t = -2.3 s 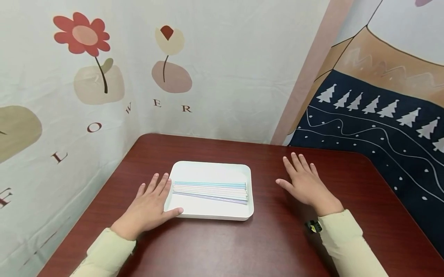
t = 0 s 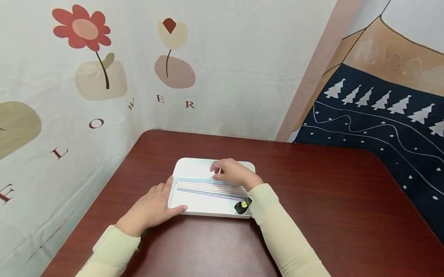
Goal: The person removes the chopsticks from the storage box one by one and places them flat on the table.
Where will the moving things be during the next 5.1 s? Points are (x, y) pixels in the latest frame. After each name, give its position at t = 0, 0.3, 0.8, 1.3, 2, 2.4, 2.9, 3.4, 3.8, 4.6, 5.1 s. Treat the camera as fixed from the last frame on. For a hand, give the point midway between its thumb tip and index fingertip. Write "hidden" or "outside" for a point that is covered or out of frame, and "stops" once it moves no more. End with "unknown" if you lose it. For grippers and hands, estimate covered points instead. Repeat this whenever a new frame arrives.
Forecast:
pale green chopstick: (214, 180) (214, 180) (214, 180) (214, 180) (214, 180) (214, 180) (215, 178) (215, 177) (215, 177) (218, 169) (229, 161)
right hand: (206, 176) (207, 175) (207, 177) (207, 177) (208, 178) (209, 178) (208, 177) (206, 178) (207, 177) (209, 170) (222, 161)

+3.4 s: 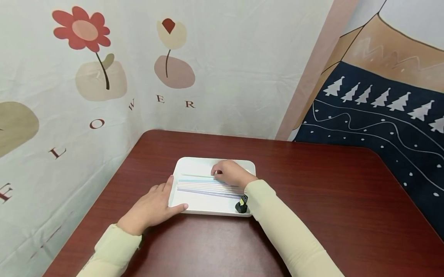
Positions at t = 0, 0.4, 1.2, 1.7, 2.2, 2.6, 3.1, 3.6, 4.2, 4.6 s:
pale green chopstick: (215, 176) (215, 176) (218, 168) (228, 160) (268, 158) (293, 162) (300, 164) stops
right hand: (207, 177) (207, 176) (210, 169) (222, 159) (261, 160) (285, 163) (293, 164) (293, 165) (272, 153) (239, 157)

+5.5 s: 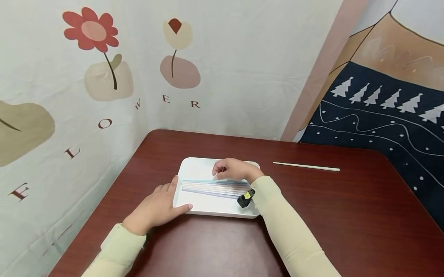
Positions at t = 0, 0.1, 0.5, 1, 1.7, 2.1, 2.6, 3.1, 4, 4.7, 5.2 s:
light blue chopstick: (219, 182) (219, 182) (219, 182) (219, 180) (219, 180) (218, 179) (218, 178) (219, 173) (275, 160) (306, 170) (309, 171)
right hand: (209, 179) (209, 180) (212, 181) (211, 180) (209, 180) (209, 181) (210, 180) (209, 173) (265, 161) (296, 170) (299, 171)

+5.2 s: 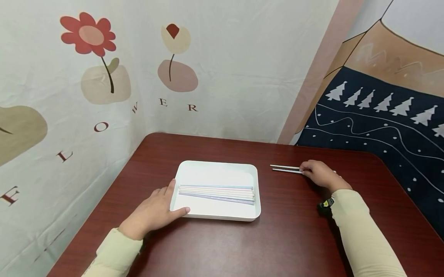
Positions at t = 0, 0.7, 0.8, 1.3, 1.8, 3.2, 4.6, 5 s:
right hand: (296, 174) (294, 174) (294, 173) (265, 160) (228, 164) (210, 186) (206, 185) (208, 183)

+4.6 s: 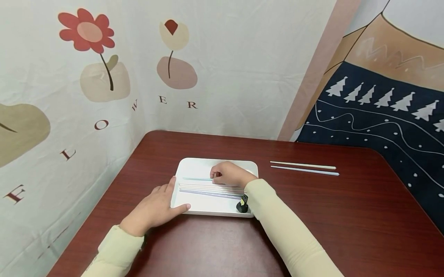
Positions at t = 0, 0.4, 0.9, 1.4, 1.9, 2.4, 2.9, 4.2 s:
light blue chopstick: (217, 180) (217, 179) (216, 174) (234, 159) (278, 164) (305, 175) stops
right hand: (207, 182) (208, 180) (207, 175) (224, 160) (268, 164) (294, 175) stops

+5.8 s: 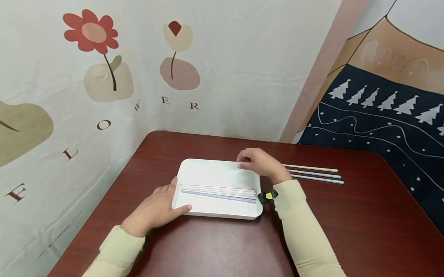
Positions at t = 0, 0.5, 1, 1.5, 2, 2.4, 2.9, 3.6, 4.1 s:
right hand: (232, 166) (212, 178) (208, 186) (208, 187) (208, 186) (207, 185) (207, 186) (208, 184) (208, 182)

